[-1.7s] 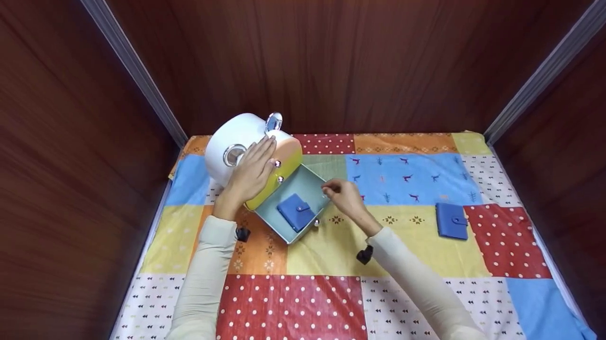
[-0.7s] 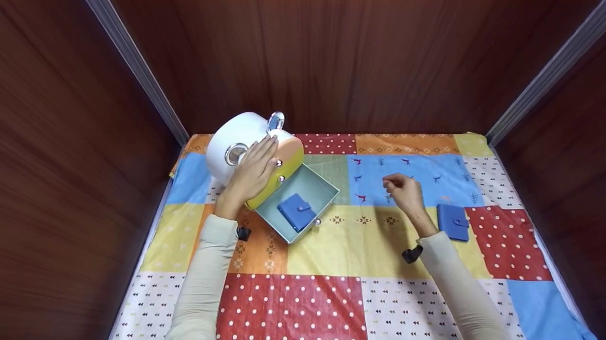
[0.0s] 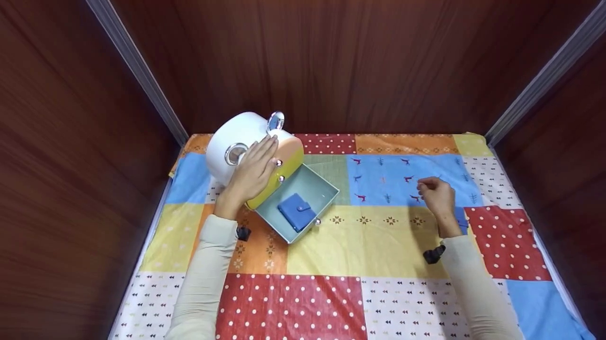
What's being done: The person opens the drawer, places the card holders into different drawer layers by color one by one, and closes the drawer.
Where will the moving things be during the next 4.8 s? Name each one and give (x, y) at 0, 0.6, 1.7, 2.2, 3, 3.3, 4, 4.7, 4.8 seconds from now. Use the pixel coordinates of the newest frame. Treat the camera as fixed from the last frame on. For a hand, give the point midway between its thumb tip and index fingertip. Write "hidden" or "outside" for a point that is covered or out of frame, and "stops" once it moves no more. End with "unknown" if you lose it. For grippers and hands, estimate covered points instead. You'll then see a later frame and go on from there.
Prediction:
blue card holder: (460, 220) (460, 220) (451, 222) (450, 222) (450, 221) (446, 218) (436, 213) (432, 209) (431, 207)
right hand: (423, 180) (446, 189) (465, 212) (465, 214) (464, 210) (462, 208) (451, 209) (447, 202) (447, 201)

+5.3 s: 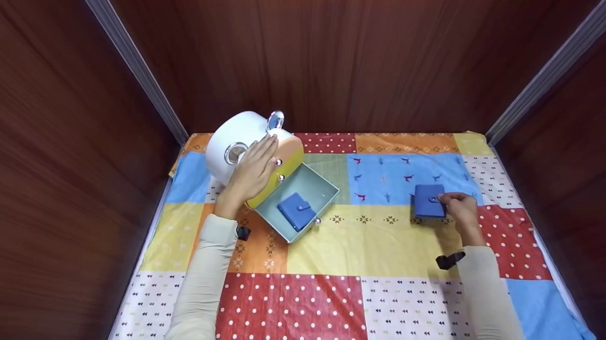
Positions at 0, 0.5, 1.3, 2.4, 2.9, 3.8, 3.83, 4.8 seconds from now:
blue card holder: (429, 201) (423, 195) (412, 190) (393, 182) (384, 179) (358, 178) (357, 178) (336, 179)
right hand: (444, 193) (437, 187) (426, 180) (408, 171) (398, 167) (372, 166) (371, 166) (348, 167)

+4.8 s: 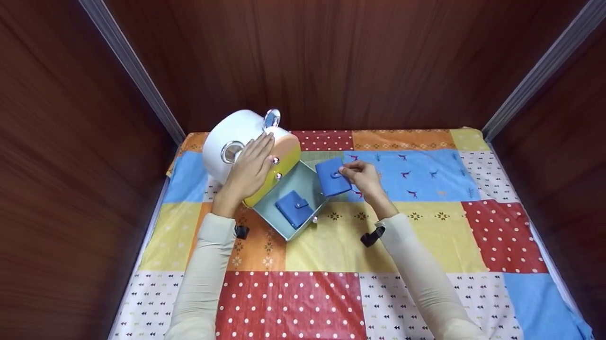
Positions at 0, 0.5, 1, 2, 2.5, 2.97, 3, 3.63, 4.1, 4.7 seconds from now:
blue card holder: (333, 177) (321, 179) (315, 184) (304, 196) stops
right hand: (346, 164) (333, 168) (326, 172) (315, 183) (318, 182) (320, 184) (320, 184) (327, 191) (332, 205) (322, 217)

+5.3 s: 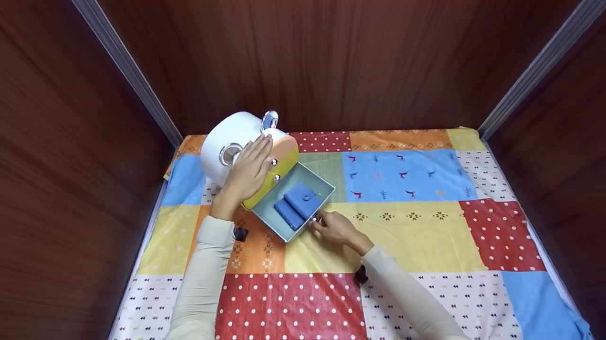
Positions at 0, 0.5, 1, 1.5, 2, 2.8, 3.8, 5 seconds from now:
pale green drawer: (294, 202) (293, 201) (293, 201) (291, 199) (289, 197) (285, 195) (281, 193) (278, 191)
right hand: (316, 219) (315, 218) (315, 218) (313, 214) (310, 213) (303, 208) (294, 201) (287, 195)

